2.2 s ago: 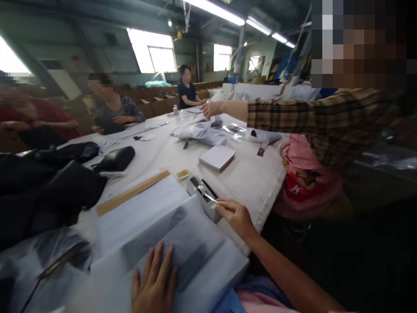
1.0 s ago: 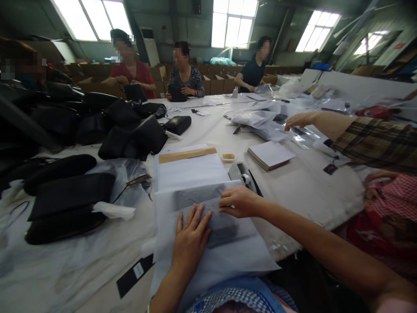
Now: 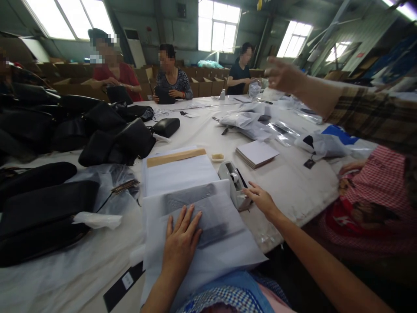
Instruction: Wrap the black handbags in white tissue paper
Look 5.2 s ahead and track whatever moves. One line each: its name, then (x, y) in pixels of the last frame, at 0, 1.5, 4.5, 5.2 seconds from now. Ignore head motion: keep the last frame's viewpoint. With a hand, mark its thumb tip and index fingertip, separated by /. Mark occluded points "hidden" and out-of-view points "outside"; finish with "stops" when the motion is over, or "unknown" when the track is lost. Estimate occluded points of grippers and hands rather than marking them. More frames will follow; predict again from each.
tissue-wrapped black handbag: (194, 219) (196, 220) (229, 126) (239, 134)
left hand: (196, 229)/(201, 213) (187, 223)/(188, 204) (181, 213)/(184, 198) (170, 209)/(164, 201)
right hand: (244, 189)/(242, 193) (257, 198)/(249, 197) (238, 129)/(232, 119) (201, 215)/(194, 202)

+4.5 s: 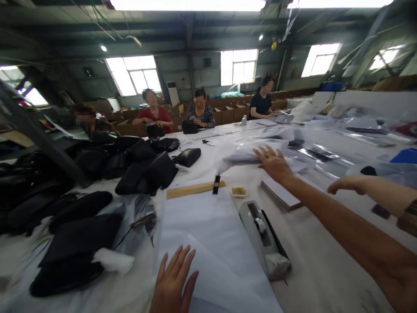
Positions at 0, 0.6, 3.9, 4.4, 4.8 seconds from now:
tissue-wrapped black handbag: (251, 156) (259, 165) stops
left hand: (190, 274)/(195, 254) (180, 266)/(176, 248) unknown
right hand: (260, 166)/(252, 155) (214, 283)/(209, 257) unknown

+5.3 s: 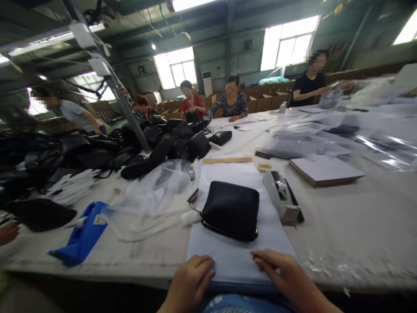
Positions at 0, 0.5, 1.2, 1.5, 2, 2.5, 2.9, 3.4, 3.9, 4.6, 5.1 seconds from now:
black zippered handbag: (231, 210) (229, 212) (228, 187) stops
white tissue paper sheet: (235, 235) (235, 235) (235, 235) (235, 235) (235, 235) (235, 235) (235, 235) (235, 235) (232, 180) (228, 172) (233, 171)
left hand: (212, 270)/(217, 262) (204, 232)/(207, 200) (193, 201)/(202, 191) (193, 204)/(200, 194) (216, 189)/(214, 178) (222, 194)/(224, 179) (220, 195)/(223, 179) (219, 199)/(223, 179) (224, 202)/(224, 181) (215, 166)/(217, 160) (221, 163)/(221, 159)

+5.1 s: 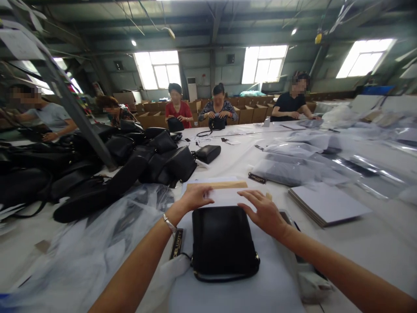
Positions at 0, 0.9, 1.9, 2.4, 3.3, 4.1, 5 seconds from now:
black zippered handbag: (223, 242) (231, 281) (229, 274) (230, 278) (230, 277) (230, 277) (232, 274)
white tissue paper sheet: (225, 200) (248, 240) (236, 266) (234, 293) (237, 285) (231, 282) (234, 274)
left hand: (212, 201)/(212, 194) (210, 237)/(218, 235) (229, 298)/(233, 269) outside/(230, 284) outside (196, 304)/(194, 299) (218, 274)/(216, 275)
right hand: (241, 205)/(237, 195) (261, 288)/(259, 255) outside/(239, 302) outside (255, 310)/(250, 289) (248, 279)/(244, 276) (245, 272)/(246, 272)

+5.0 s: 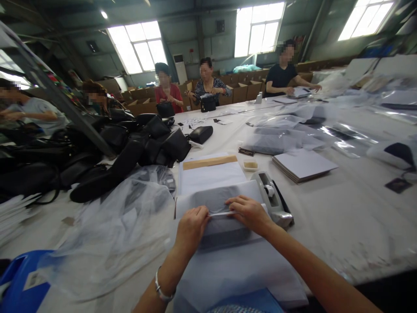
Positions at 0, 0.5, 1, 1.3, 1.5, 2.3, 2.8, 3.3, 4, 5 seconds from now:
left hand: (209, 216)/(208, 217) (219, 223)/(224, 215) (219, 226)/(224, 214) (219, 226)/(224, 214) (219, 226)/(223, 214) (220, 227)/(224, 213) (219, 227)/(224, 214) (219, 226)/(224, 213) (219, 227)/(223, 213) (212, 220)/(217, 206)
right hand: (229, 213)/(230, 213) (227, 206)/(227, 205) (285, 205)/(285, 202) (279, 204)/(277, 207) (288, 209)/(286, 208) (311, 227)/(297, 223) (235, 207)/(240, 207) (244, 186)/(247, 183) (285, 208)/(282, 207) (281, 219)/(271, 217)

